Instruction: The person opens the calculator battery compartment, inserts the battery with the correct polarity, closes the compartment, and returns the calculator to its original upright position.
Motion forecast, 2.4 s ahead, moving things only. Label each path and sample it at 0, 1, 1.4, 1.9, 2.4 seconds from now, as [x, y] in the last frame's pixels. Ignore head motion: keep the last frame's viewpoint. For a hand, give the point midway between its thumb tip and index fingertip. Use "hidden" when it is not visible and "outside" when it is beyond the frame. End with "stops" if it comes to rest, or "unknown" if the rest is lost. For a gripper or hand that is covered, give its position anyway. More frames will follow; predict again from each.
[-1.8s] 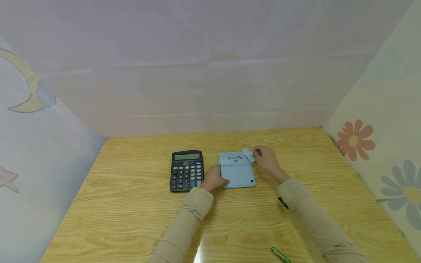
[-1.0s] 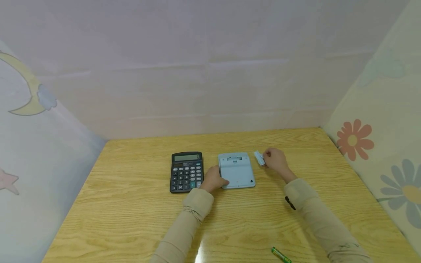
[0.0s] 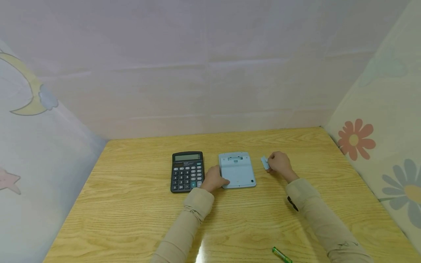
right hand: [275, 161] [274, 159] [267, 163] [258, 165] [259, 164]

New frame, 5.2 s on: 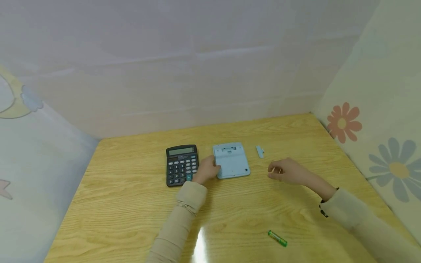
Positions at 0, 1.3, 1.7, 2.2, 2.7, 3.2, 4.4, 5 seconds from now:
green battery: [278, 238] [278, 238] [277, 235] [268, 223] [258, 192] [254, 179] [237, 150] [232, 143]
right hand: [273, 176] [279, 238] [277, 234] [267, 222] [259, 192] [255, 180] [238, 150] [232, 146]

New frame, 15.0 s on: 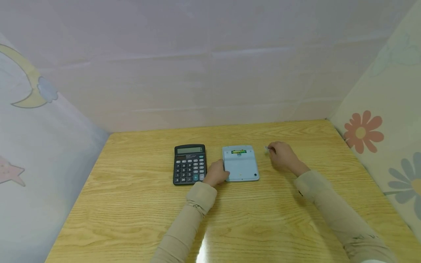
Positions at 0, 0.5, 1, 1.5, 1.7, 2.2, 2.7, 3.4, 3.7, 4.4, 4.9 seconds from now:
small light blue battery cover: [268, 148] [263, 145] [255, 146] [250, 146] [247, 150] [243, 151] [238, 151] stops
right hand: [274, 150] [269, 146] [262, 146] [256, 141] [253, 147] [248, 149] [244, 150] stops

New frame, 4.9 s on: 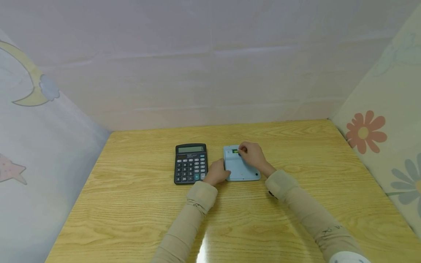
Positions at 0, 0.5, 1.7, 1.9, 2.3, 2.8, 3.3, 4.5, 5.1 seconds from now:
right hand: [243, 151] [243, 154] [245, 153] [245, 154] [245, 155] [248, 153] [257, 154] [260, 156] [260, 152]

